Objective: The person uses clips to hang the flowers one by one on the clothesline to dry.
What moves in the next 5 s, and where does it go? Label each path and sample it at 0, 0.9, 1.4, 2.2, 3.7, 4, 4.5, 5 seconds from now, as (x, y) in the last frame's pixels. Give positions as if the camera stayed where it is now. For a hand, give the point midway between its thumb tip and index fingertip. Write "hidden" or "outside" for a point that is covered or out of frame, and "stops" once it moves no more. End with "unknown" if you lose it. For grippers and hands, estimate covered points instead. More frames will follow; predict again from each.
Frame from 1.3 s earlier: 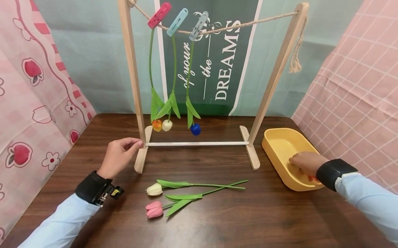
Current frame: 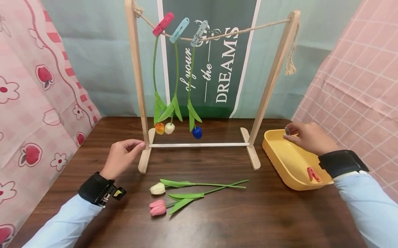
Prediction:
grey clothespin: (287, 131) (269, 122) (261, 122) (246, 124) (243, 125) (243, 125) (242, 126) (245, 125)
left hand: (146, 145) (147, 145) (153, 146) (172, 154) (197, 188) (197, 188) (197, 186) (194, 180)
right hand: (291, 136) (274, 124) (268, 124) (254, 123) (251, 125) (251, 125) (249, 126) (253, 124)

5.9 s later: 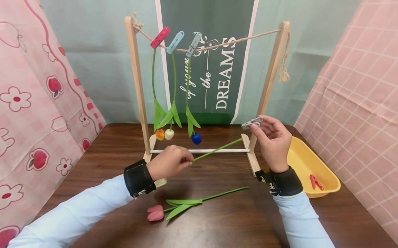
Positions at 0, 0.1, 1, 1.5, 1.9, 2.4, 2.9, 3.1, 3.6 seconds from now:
white tulip: (195, 160) (196, 158) (207, 139) (211, 129) (213, 122) (214, 113) (214, 109) stops
grey clothespin: (252, 123) (253, 122) (258, 101) (257, 89) (253, 78) (247, 62) (242, 43) (239, 34) (226, 28)
left hand: (196, 165) (196, 163) (209, 144) (214, 132) (217, 125) (218, 117) (218, 112) (218, 111) (216, 109)
right hand: (262, 121) (262, 120) (267, 100) (267, 86) (262, 74) (256, 59) (251, 36) (248, 26) (233, 18)

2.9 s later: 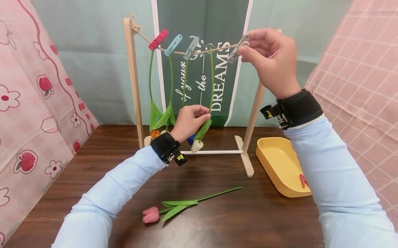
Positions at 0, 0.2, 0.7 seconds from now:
grey clothespin: (239, 48) (237, 40) (224, 34)
right hand: (247, 42) (245, 33) (231, 24)

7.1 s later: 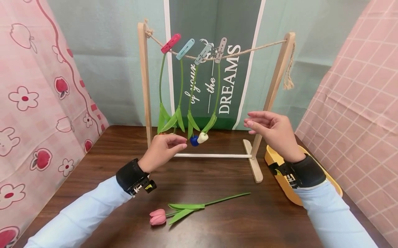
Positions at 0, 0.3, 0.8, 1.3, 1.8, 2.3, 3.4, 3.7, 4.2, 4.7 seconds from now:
left hand: (189, 145) (187, 149) (183, 152) (179, 156) (177, 160) (174, 162) (168, 167) stops
right hand: (253, 119) (252, 125) (253, 134) (259, 140) (265, 145) (271, 149) (293, 155) (300, 158) (309, 169) (315, 181)

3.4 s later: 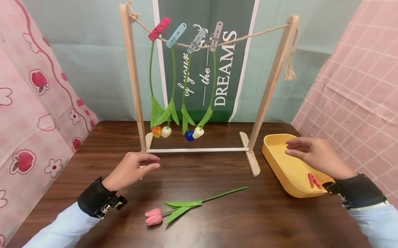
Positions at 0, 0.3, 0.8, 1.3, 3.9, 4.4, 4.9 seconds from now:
right hand: (293, 151) (300, 153) (309, 164) (314, 176) (313, 183) (312, 182) (304, 180)

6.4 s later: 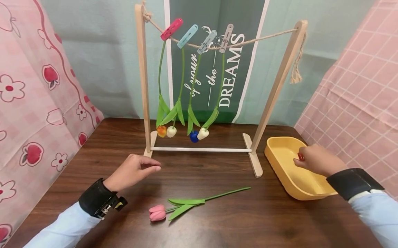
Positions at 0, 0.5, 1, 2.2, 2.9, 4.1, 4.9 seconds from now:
pink tulip: (200, 201) (200, 201) (200, 201) (200, 201) (202, 200) (202, 194) (211, 168)
red clothespin: (300, 156) (294, 144) (275, 143) (253, 152) (252, 153) (256, 150) (277, 125)
left hand: (163, 170) (165, 168) (171, 168) (201, 190) (207, 206) (205, 197) (220, 172)
right hand: (306, 163) (298, 150) (282, 146) (259, 155) (258, 156) (263, 151) (286, 124)

